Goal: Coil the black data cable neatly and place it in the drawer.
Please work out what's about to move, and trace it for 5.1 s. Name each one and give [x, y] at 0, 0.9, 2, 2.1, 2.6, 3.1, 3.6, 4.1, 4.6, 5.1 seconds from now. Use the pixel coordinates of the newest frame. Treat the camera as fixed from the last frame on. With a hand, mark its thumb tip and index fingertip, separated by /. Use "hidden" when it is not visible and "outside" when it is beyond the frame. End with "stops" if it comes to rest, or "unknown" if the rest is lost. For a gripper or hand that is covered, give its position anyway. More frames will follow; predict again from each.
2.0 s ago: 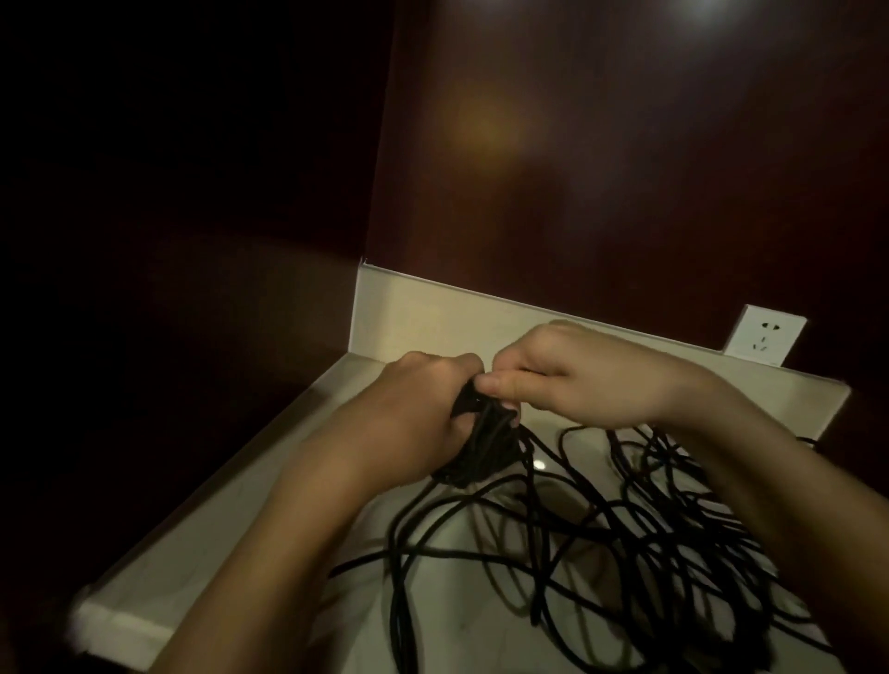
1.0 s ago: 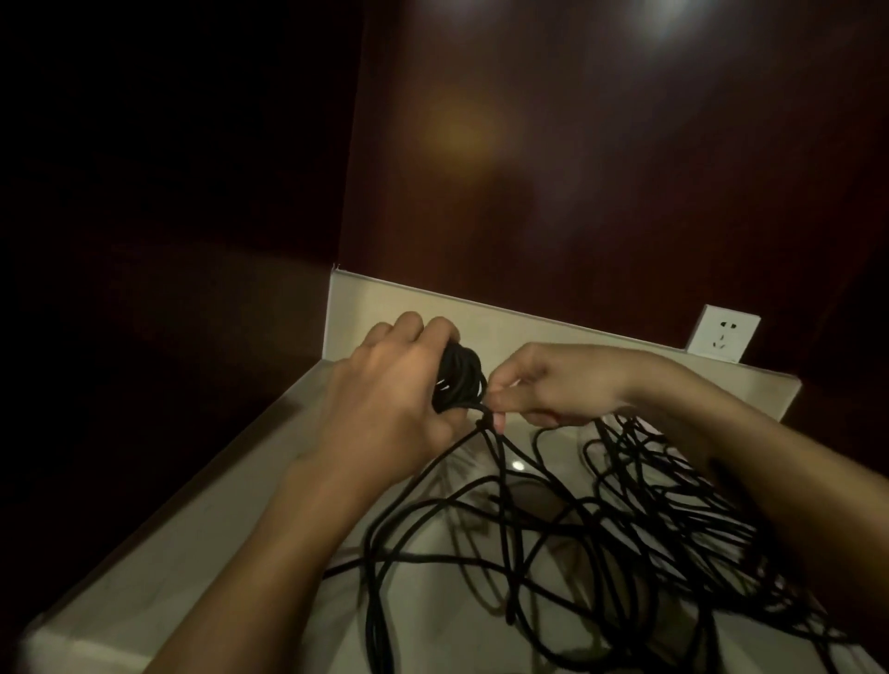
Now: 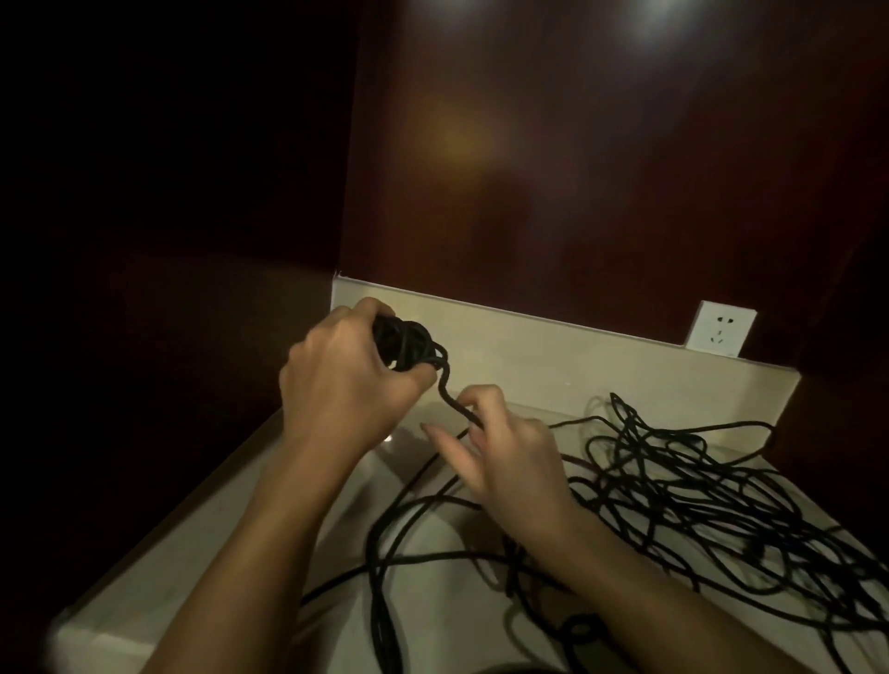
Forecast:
long black data cable: [406, 345] [448, 349] [343, 317] [339, 322] [375, 352] [413, 439] [411, 321] [388, 277] [406, 282] [338, 244]
left hand: [432, 360]/[392, 310] [435, 339]/[464, 330] [364, 305]/[324, 289] [362, 316]/[319, 291] [393, 371]/[367, 316] [443, 416]/[436, 413] [400, 288]/[421, 298] [371, 252]/[407, 261] [384, 258]/[418, 262] [320, 223]/[354, 224]
right hand: [430, 423]/[455, 398] [467, 347]/[450, 365] [407, 394]/[400, 405] [395, 396]/[382, 408] [461, 424]/[455, 409] [412, 363]/[430, 348] [458, 321]/[443, 310] [447, 351]/[424, 337] [428, 326]/[413, 323] [498, 339]/[483, 357]

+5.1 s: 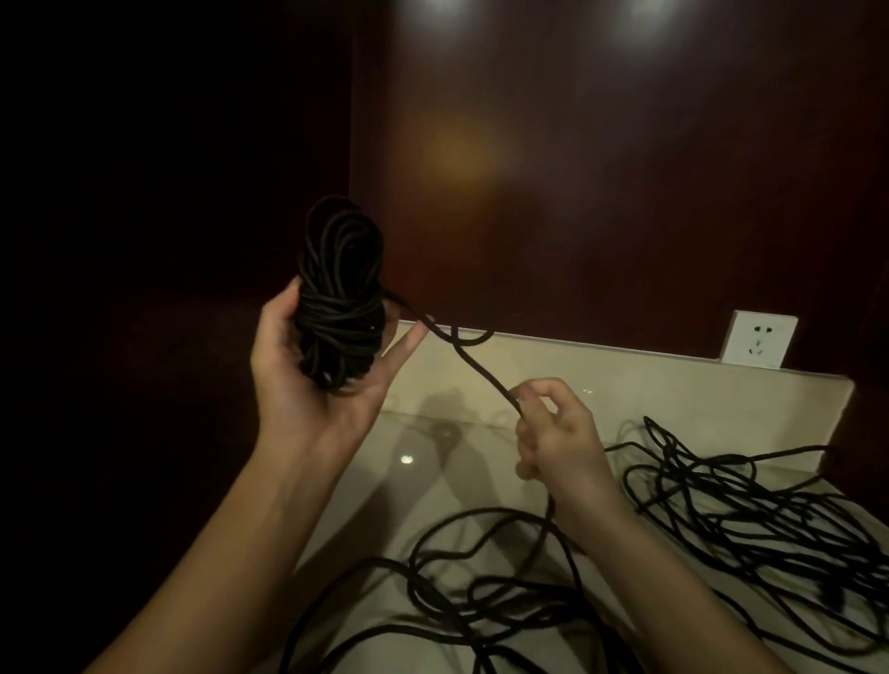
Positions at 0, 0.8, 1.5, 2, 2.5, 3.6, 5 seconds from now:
long black data cable: [340, 297] [372, 281] [473, 290] [442, 318] [535, 475] [496, 336] [462, 302]
left hand: [319, 280]/[356, 278] [352, 248]/[378, 246] [456, 254]/[491, 265] [444, 283]/[429, 279] [580, 413]/[563, 430] [495, 290]/[498, 312] [440, 261]/[484, 269]
right hand: [521, 381]/[507, 402] [511, 374]/[493, 398] [446, 424]/[431, 442] [485, 452]/[481, 440] [552, 422]/[590, 391] [545, 450]/[517, 461] [552, 316]/[551, 323]

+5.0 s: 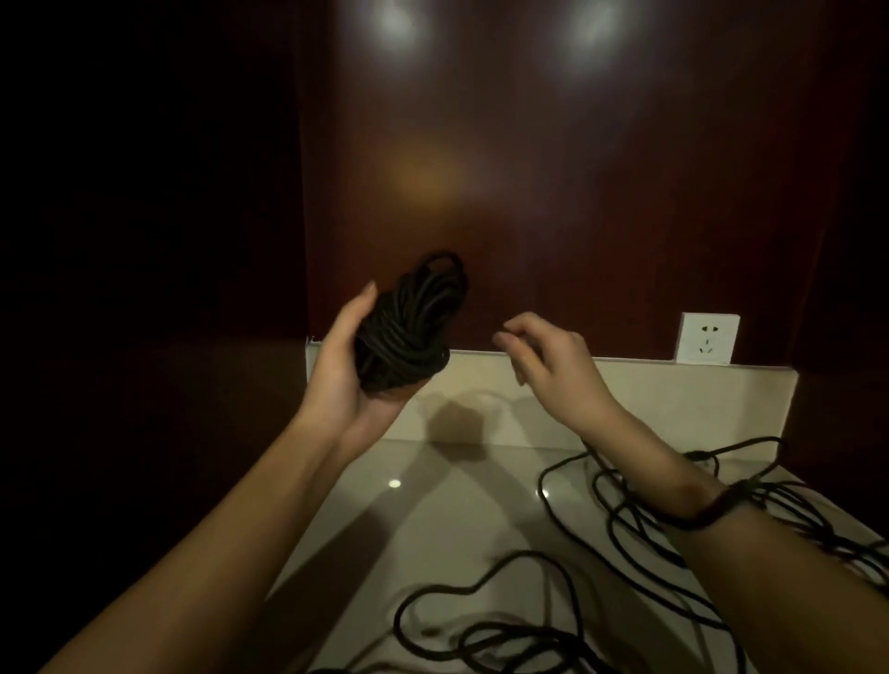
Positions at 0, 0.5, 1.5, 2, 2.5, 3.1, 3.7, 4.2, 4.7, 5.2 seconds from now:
long black data cable: [410, 327] [380, 301] [458, 456] [422, 391] [438, 383] [440, 383] [431, 390] [437, 388] [444, 398] [444, 389]
left hand: [380, 291]/[424, 295] [335, 270]/[357, 275] [473, 391]/[486, 411] [405, 339]/[445, 367] [404, 344]/[420, 347] [404, 337]/[451, 355] [395, 336]/[448, 362] [407, 325]/[465, 363] [434, 363]/[468, 368] [457, 401]/[445, 363]
right hand: [500, 333]/[500, 341] [452, 440]/[423, 430] [553, 292]/[532, 344] [533, 381]/[512, 390] [472, 440]/[460, 436] [498, 423]/[489, 417] [485, 417]/[487, 442] [487, 400]/[483, 390] [489, 407]/[476, 384] [489, 400]/[476, 372]

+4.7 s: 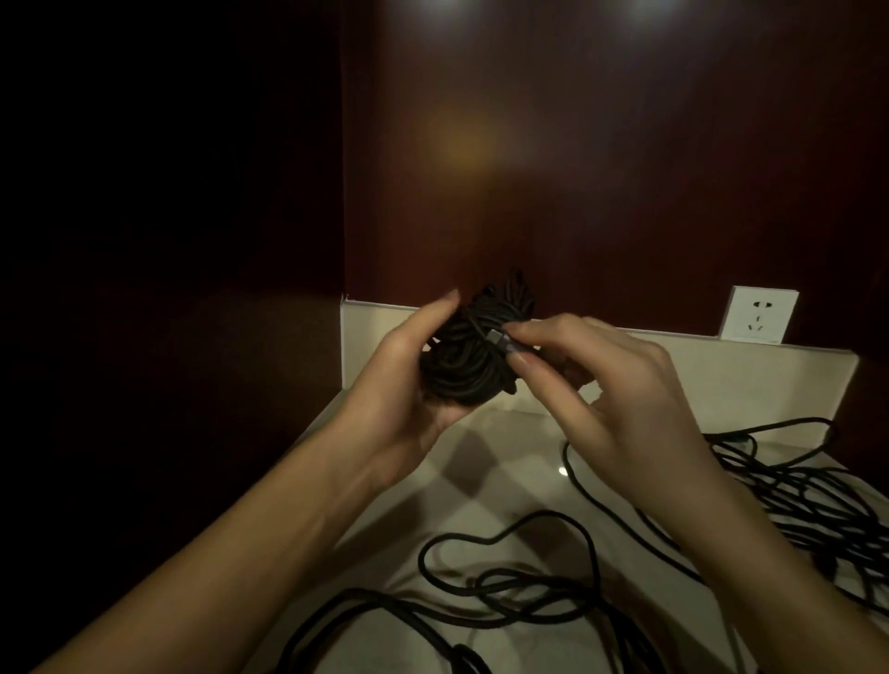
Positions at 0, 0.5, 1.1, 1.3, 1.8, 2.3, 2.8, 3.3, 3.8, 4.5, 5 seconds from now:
long black data cable: [475, 345] [475, 337] [470, 341] [466, 345] [457, 346] [461, 358] [422, 348] [419, 372] [428, 383] [414, 388] [457, 398]
left hand: [466, 310]/[500, 320] [488, 348]/[477, 315] [493, 362]/[476, 316] [476, 352]/[474, 314] [460, 337]/[465, 319] [466, 336]/[470, 333] [419, 355]/[417, 328] [412, 334]/[406, 336] [408, 343]/[460, 358] [391, 357]/[448, 361] [426, 403]/[442, 364]
right hand: [520, 354]/[507, 332] [520, 349]/[508, 321] [535, 363]/[500, 319] [503, 369]/[494, 338] [497, 364]/[477, 333] [478, 359]/[475, 343] [436, 383]/[436, 356] [443, 395]/[436, 386] [434, 436]/[442, 417] [408, 457]/[443, 419] [451, 413]/[462, 386]

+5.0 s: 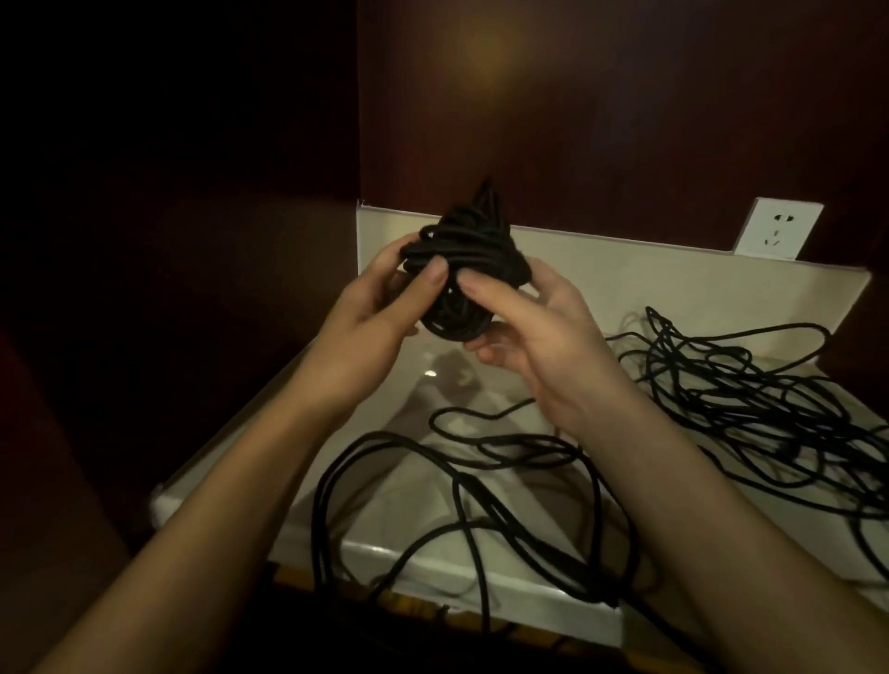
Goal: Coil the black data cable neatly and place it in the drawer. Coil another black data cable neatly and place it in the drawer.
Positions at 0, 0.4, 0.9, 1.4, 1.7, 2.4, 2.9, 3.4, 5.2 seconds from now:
long black data cable: [468, 267] [463, 305] [384, 424] [420, 672] outside outside outside [563, 650] outside
wooden drawer: [458, 625] [458, 625] [458, 625] outside outside outside outside stops
left hand: [440, 266]/[455, 237] [416, 336]/[428, 263] [317, 458]/[329, 461] [319, 576]/[310, 607] [316, 613]/[308, 643] outside outside outside/[532, 625] outside
right hand: [462, 276]/[473, 261] [451, 346]/[500, 264] [396, 481]/[440, 348] outside/[475, 570] outside/[602, 667] outside outside outside/[590, 607] outside

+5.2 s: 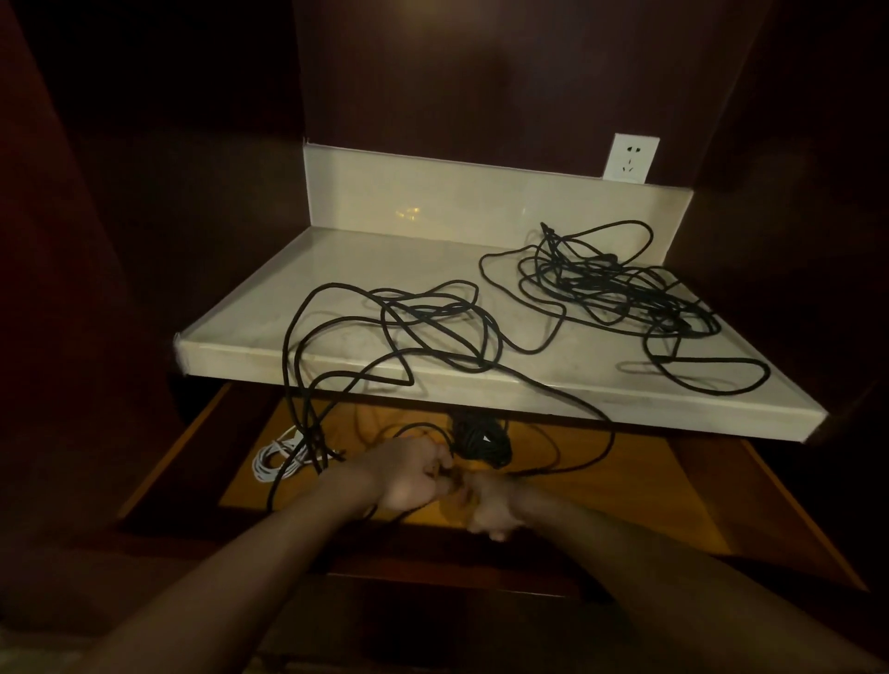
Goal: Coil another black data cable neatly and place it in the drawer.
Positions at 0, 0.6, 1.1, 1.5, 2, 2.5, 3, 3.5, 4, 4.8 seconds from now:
black data cable with silver plug: [410, 347] [427, 338] [432, 301] [418, 271] [372, 212] [375, 274] [439, 278] [419, 249] [398, 213] [425, 211]
left hand: [456, 477]/[455, 470] [451, 352]/[456, 387] [416, 200]/[437, 182] [347, 137]/[416, 138] [374, 135]/[352, 88] [278, 16]/[341, 60] [469, 263]/[484, 278] [418, 196]/[465, 203] [377, 144]/[415, 122] [442, 172]/[438, 159]
right hand: [467, 515]/[450, 489] [502, 331]/[485, 327] [469, 197]/[472, 238] [433, 188]/[419, 224] [381, 201]/[385, 223] [367, 297]/[361, 320] [432, 224]/[474, 235] [489, 182]/[478, 172] [453, 221]/[434, 207] [426, 254]/[425, 257]

